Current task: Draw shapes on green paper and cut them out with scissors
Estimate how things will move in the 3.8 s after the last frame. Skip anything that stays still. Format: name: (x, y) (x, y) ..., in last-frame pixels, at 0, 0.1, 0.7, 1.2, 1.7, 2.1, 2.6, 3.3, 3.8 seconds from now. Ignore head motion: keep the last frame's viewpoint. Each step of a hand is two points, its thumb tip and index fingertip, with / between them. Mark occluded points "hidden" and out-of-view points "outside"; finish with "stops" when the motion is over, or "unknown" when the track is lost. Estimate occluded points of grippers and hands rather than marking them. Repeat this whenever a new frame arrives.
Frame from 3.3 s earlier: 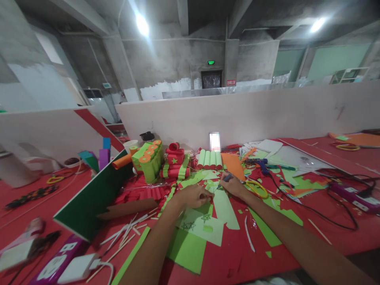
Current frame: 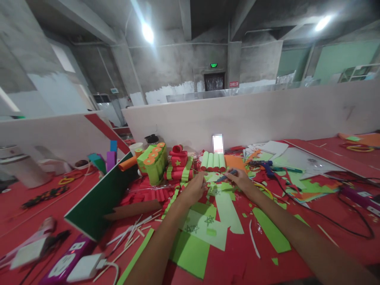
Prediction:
blue pen: (228, 175) (228, 175) (225, 179) (216, 183) (214, 179) (202, 183) hidden hidden hidden
pale green paper strip: (227, 211) (227, 211) (227, 211) (227, 211) (227, 211) (227, 211) (230, 208) (227, 198) (218, 182)
left hand: (203, 188)/(208, 176) (203, 188)/(209, 175) (207, 188)/(212, 176) (213, 186)/(217, 184) (208, 181)/(209, 185) (197, 183)/(197, 182) (212, 192)/(215, 188) (207, 187)/(210, 189) (207, 187)/(208, 189)
right hand: (225, 174)/(226, 176) (225, 175)/(226, 175) (222, 178)/(222, 180) (220, 184)/(219, 184) (220, 190)/(219, 181) (224, 207)/(218, 186) (225, 202)/(217, 188) (224, 193)/(220, 185) (232, 174)/(231, 173)

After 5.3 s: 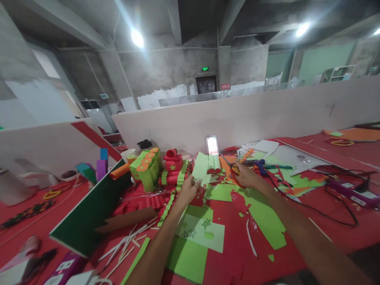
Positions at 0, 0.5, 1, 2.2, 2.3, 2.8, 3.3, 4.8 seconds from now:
pale green paper strip: (201, 169) (191, 165) (192, 160) (195, 160) stops
scissors with yellow and red handles: (233, 168) (227, 176) (218, 188) (215, 188) stops
left hand: (203, 181)/(201, 179) (196, 175)/(192, 168) (198, 175)/(194, 168) (199, 175)/(196, 172) (200, 175)/(197, 172) (200, 175)/(198, 171) (200, 176)/(199, 171) (198, 174)/(197, 172)

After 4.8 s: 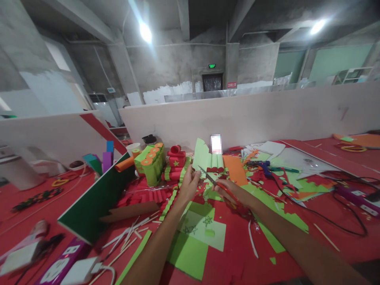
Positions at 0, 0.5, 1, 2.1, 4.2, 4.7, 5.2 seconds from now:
pale green paper strip: (201, 158) (202, 156) (202, 157) (187, 166) (191, 167) (193, 163) (209, 160)
left hand: (201, 172)/(201, 169) (202, 172)/(202, 169) (203, 172)/(201, 168) (205, 174)/(203, 178) (206, 177)/(202, 179) (204, 176)/(202, 174) (201, 171)/(198, 171)

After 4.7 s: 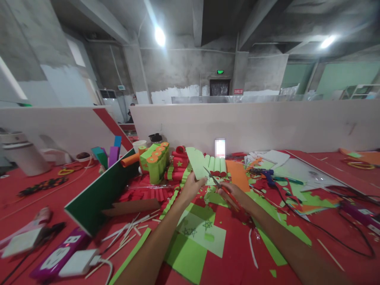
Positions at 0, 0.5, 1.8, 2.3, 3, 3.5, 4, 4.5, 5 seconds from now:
pale green paper strip: (198, 165) (214, 163) (214, 163) (213, 163) (219, 168) (219, 173) (215, 175) stops
left hand: (208, 178)/(205, 177) (205, 173)/(202, 173) (206, 175)/(203, 171) (206, 175)/(203, 170) (205, 176)/(206, 167) (206, 178)/(206, 169) stops

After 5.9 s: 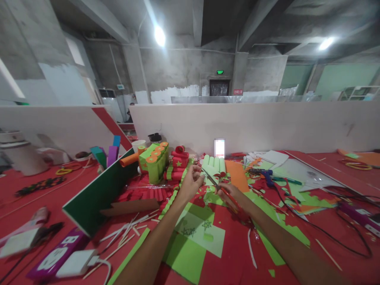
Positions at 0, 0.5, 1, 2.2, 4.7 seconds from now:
pale green paper strip: (212, 170) (211, 170) (210, 169) (206, 166) (220, 174)
left hand: (206, 176)/(200, 171) (206, 174)/(202, 176) (206, 175)/(204, 179) (208, 177)/(204, 181) (205, 174)/(202, 178)

